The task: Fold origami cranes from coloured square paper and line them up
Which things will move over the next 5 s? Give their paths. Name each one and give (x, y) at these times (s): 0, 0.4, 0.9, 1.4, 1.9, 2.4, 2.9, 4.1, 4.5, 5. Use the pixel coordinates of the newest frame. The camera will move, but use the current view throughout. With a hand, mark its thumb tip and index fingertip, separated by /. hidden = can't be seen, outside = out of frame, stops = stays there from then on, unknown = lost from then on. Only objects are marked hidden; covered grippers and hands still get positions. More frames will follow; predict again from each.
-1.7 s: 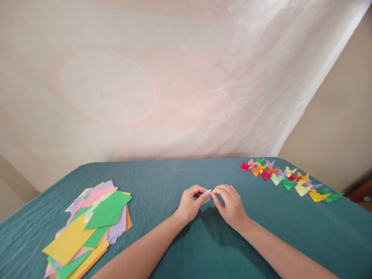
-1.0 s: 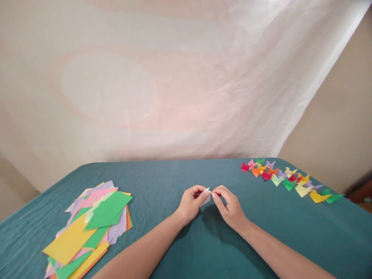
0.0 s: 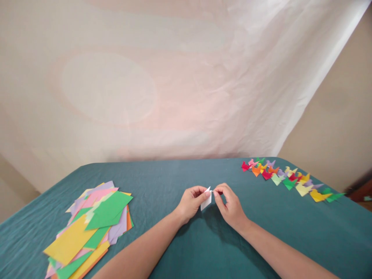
left hand: (211, 193)/(210, 195) (210, 192)/(210, 194) (210, 193)/(212, 195) (210, 193)/(212, 196) (210, 194)/(212, 196) (211, 195)/(213, 197) (215, 202)/(216, 204) (215, 200)/(215, 203) (213, 196)/(213, 200) (214, 198)/(212, 198)
right hand: (216, 194)/(215, 196) (216, 193)/(214, 196) (214, 193)/(214, 200) (214, 195)/(214, 201) (215, 195)/(215, 201) (217, 196)/(217, 201) (222, 203)/(223, 206) (220, 201)/(222, 205) (217, 195)/(218, 201) (215, 196)/(216, 201)

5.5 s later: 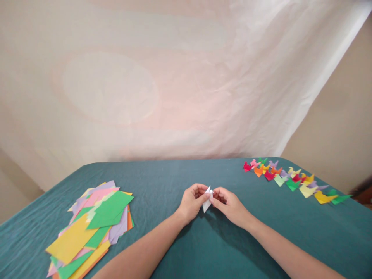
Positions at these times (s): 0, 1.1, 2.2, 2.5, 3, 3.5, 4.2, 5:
left hand: (211, 194)/(208, 191) (201, 204)/(212, 202) (209, 204)/(207, 203) (207, 202)/(207, 202) (207, 200)/(207, 200) (208, 199)/(205, 199) (204, 208)/(214, 199) (207, 210)/(213, 199)
right hand: (211, 198)/(212, 199) (213, 199)/(212, 196) (212, 210)/(211, 208) (214, 201)/(209, 201) (213, 198)/(212, 203) (212, 197)/(214, 202) stops

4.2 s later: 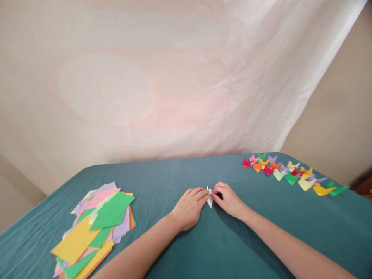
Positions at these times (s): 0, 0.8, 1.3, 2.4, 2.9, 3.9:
left hand: (204, 205)/(213, 196) (207, 207)/(212, 196) (207, 208)/(212, 197) (208, 208)/(213, 196) (209, 211)/(213, 197) (210, 211)/(212, 198)
right hand: (212, 194)/(213, 198) (212, 194)/(214, 197) (214, 195)/(216, 199) (218, 201)/(210, 202) stops

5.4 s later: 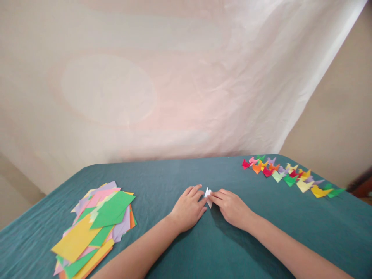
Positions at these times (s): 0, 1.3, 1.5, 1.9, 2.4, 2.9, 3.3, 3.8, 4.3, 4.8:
left hand: (208, 209)/(209, 199) (207, 207)/(208, 202) (206, 207)/(208, 202) (206, 207)/(208, 202) (205, 205)/(209, 196) (206, 208)/(211, 200) (206, 208)/(212, 201) (206, 206)/(206, 196) (206, 198)/(204, 189) (207, 197)/(204, 199)
right hand: (218, 204)/(208, 201) (219, 201)/(209, 203) (220, 201)/(209, 202) (221, 197)/(213, 194) (217, 197)/(213, 194) (215, 200)/(209, 187) (215, 198)/(211, 186) (212, 198)/(211, 187) (208, 203)/(209, 200) (208, 203)/(210, 206)

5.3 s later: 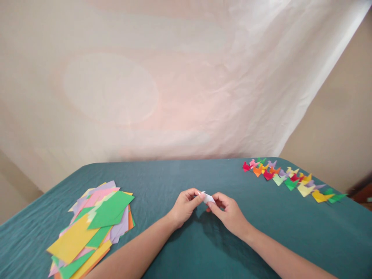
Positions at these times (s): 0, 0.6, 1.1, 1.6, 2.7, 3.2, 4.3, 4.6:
left hand: (205, 195)/(204, 201) (206, 206)/(209, 202) (206, 206)/(208, 203) (204, 208)/(205, 209) (205, 200)/(204, 204) (205, 201)/(202, 201) (211, 225)/(209, 204) (211, 226)/(209, 204)
right hand: (209, 203)/(209, 206) (216, 203)/(215, 207) (214, 204)/(214, 209) (211, 207)/(211, 211) (210, 201)/(211, 206) (209, 201)/(211, 204) (212, 204)/(206, 205) (216, 210)/(205, 208)

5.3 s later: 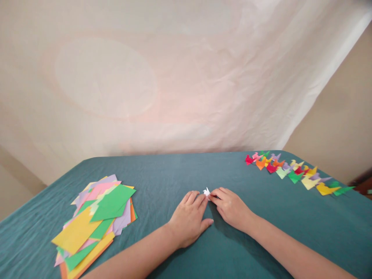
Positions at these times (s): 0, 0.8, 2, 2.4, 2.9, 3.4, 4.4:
left hand: (215, 222)/(211, 199) (215, 222)/(211, 200) (211, 219)/(208, 199) (212, 218)/(209, 198) (211, 218)/(209, 198) (210, 218)/(208, 199) (204, 205)/(207, 203)
right hand: (216, 203)/(207, 200) (215, 204)/(209, 202) (218, 205)/(210, 202) (217, 207)/(212, 206) (215, 205)/(207, 200) (216, 203)/(208, 202) (215, 204)/(210, 203)

